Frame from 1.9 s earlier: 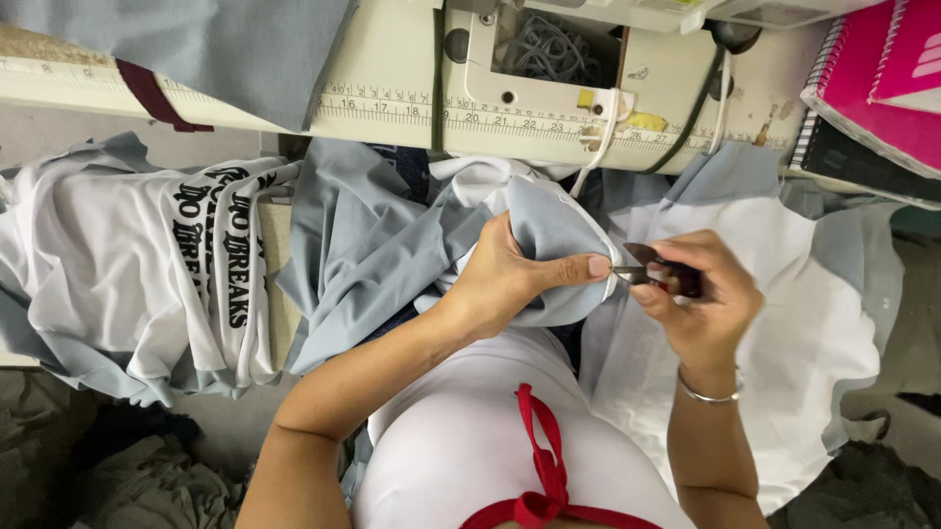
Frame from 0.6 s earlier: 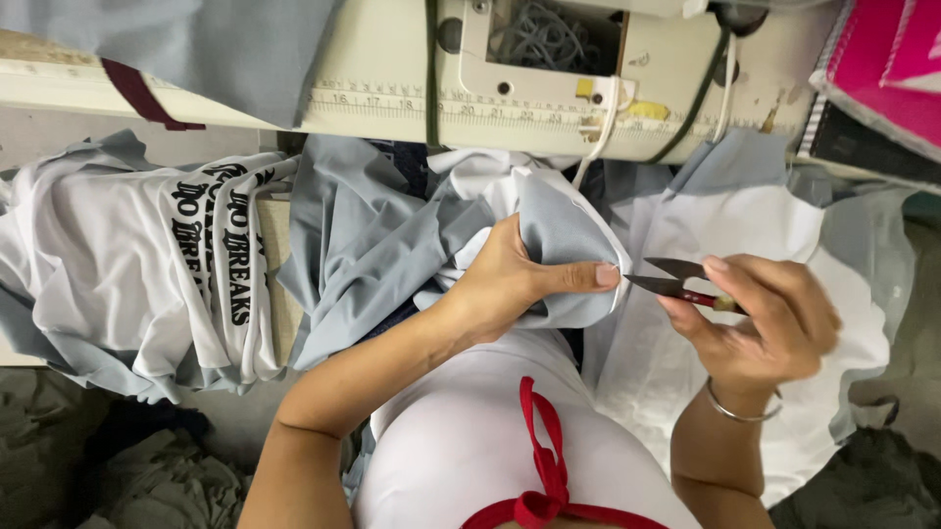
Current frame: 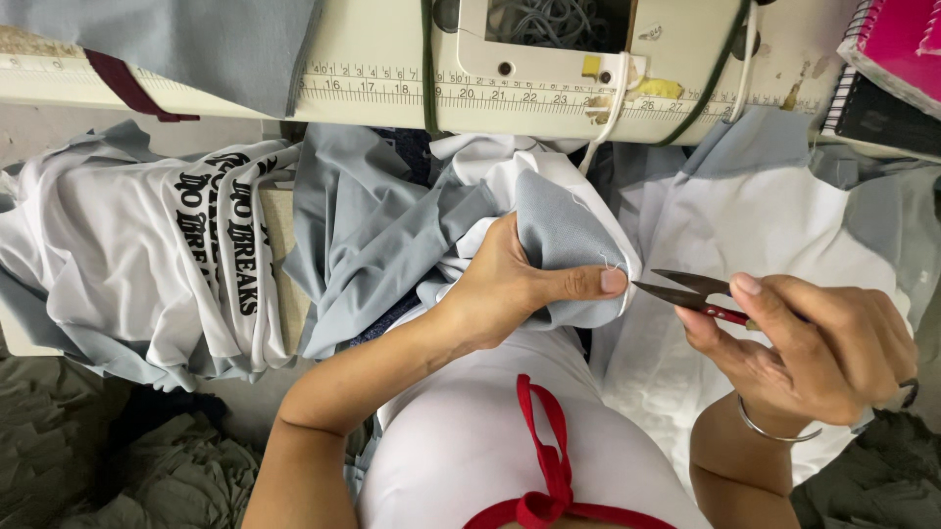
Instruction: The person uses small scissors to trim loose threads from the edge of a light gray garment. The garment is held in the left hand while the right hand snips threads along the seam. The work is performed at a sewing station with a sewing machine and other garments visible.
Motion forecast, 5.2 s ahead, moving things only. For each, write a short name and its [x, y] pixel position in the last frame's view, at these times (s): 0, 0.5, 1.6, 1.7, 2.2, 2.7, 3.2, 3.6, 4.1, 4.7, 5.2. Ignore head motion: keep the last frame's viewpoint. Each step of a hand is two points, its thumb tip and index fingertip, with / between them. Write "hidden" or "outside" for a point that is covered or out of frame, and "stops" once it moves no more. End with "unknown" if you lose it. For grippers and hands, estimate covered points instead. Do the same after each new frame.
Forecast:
red-handled thread snips: [703, 297] [683, 252] [696, 281] [696, 281] [678, 269] [639, 246] [623, 270] [654, 236] [662, 223] [673, 257] [689, 290]
light gray and white garment: [547, 228] [542, 202] [528, 219] [528, 219] [528, 214] [536, 207] [538, 200] [534, 194] [535, 191] [538, 207] [546, 220]
left hand: [619, 283]/[596, 270] [614, 243]/[573, 241] [603, 268]/[590, 252] [604, 266]/[590, 253] [603, 252]/[571, 245] [608, 248]/[583, 229] [604, 232]/[573, 218] [612, 233]/[575, 213] [608, 232]/[571, 207] [604, 246]/[585, 240] [611, 277]/[595, 263]
right hand: [682, 313]/[740, 279] [667, 263]/[716, 226] [682, 300]/[740, 262] [682, 301]/[739, 262] [673, 291]/[713, 257] [627, 256]/[613, 226] [637, 247]/[601, 248] [620, 235]/[679, 208] [623, 213]/[690, 192] [656, 266]/[705, 240] [677, 310]/[725, 266]

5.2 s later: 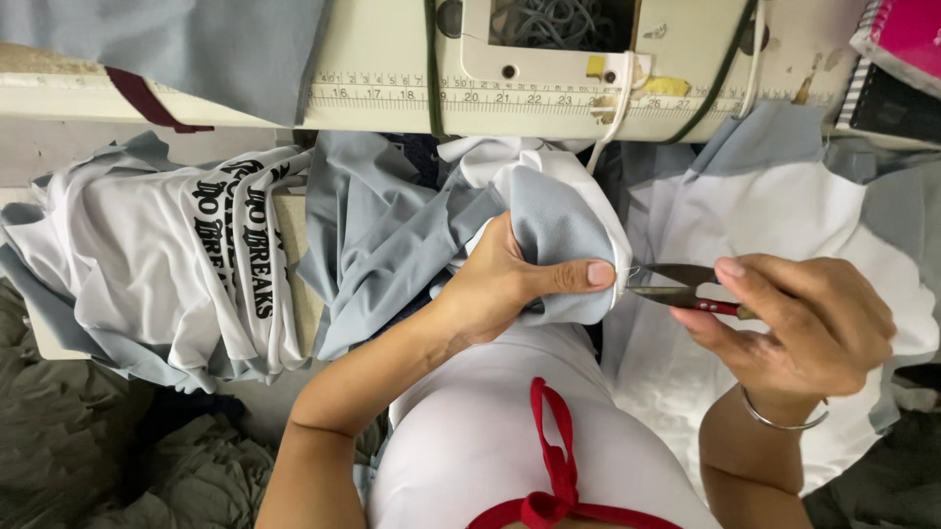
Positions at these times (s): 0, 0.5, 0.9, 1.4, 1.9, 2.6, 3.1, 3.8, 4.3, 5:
red-handled thread snips: [691, 289] [690, 291] [676, 282] [659, 253] [721, 282] [701, 300] stops
right hand: [680, 309]/[727, 265] [679, 307]/[725, 270] [672, 300]/[714, 270] [645, 272]/[646, 236] [696, 293]/[758, 256] [689, 316]/[744, 287] [687, 313]/[738, 283] [693, 312]/[743, 289] stops

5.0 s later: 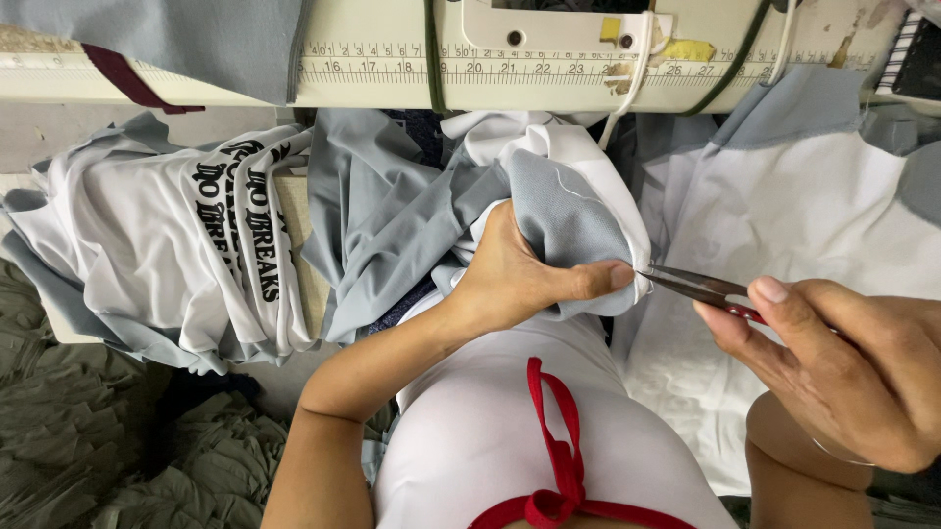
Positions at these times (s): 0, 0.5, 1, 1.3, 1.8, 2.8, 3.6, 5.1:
red-handled thread snips: [712, 291] [703, 283] [659, 248] [705, 255] [715, 273] [704, 236] [725, 255] [680, 230]
light gray and white garment: [550, 215] [550, 211] [556, 200] [554, 204] [551, 210] [544, 205] [550, 202] [546, 185]
left hand: [627, 272]/[596, 249] [629, 260]/[597, 240] [632, 256]/[614, 215] [625, 249]/[602, 241] [621, 253]/[605, 248] [619, 249]/[608, 243] [623, 247]/[609, 235] [620, 214]/[596, 202]
right hand: [706, 302]/[768, 279] [704, 301]/[750, 276] [657, 256]/[637, 225] [672, 277]/[713, 222] [705, 297]/[760, 255] [685, 261]/[698, 209] [696, 268]/[755, 226] [647, 230]/[711, 202]

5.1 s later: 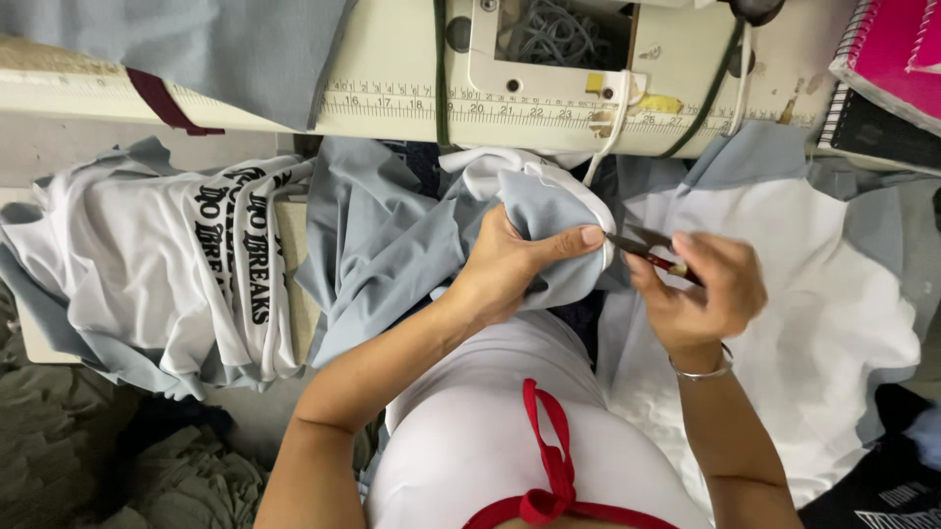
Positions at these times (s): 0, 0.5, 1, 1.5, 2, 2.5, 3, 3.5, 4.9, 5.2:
red-handled thread snips: [656, 251] [625, 265] [644, 236] [648, 233] [669, 226] [680, 274] [664, 274] [686, 321] [685, 277] [696, 297]
light gray and white garment: [538, 209] [536, 203] [539, 200] [536, 198] [544, 209] [538, 224] [534, 230] [541, 248] stops
left hand: [604, 235]/[582, 225] [609, 243]/[569, 228] [605, 245]/[567, 231] [601, 242]/[567, 230] [605, 256]/[569, 232] [528, 272]/[570, 224] [577, 286]/[583, 245] [604, 320]/[587, 290] [608, 298]/[572, 294] [601, 303]/[583, 290]
right hand: [627, 251]/[683, 228] [625, 248]/[611, 234] [623, 238]/[638, 209] [612, 236]/[652, 212] [640, 208]/[689, 213] [652, 296]/[680, 249] [636, 289]/[670, 245] [675, 335]/[728, 301] [660, 296]/[680, 245] [696, 322]/[737, 265]

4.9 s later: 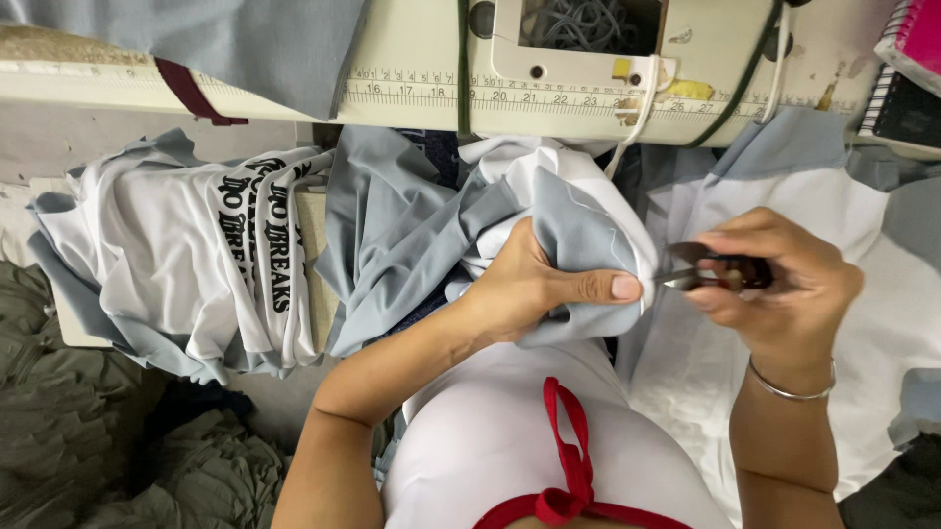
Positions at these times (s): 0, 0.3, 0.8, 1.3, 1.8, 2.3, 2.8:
red-handled thread snips: [713, 270] [725, 291] [770, 298] [760, 294] [763, 287] [732, 257] [685, 221]
light gray and white garment: [565, 232] [561, 239] [547, 240] [548, 237] [549, 235] [547, 229] [570, 205]
left hand: [634, 290]/[596, 286] [627, 295]/[608, 283] [619, 301]/[620, 274] [624, 301]/[619, 274] [622, 295]/[619, 270] [623, 287]/[612, 276] [642, 249]/[611, 233]
right hand: [686, 290]/[708, 238] [724, 317]/[770, 258] [754, 322]/[828, 258] [739, 313]/[817, 254] [735, 304]/[820, 260] [702, 292]/[732, 228] [667, 229]/[680, 194]

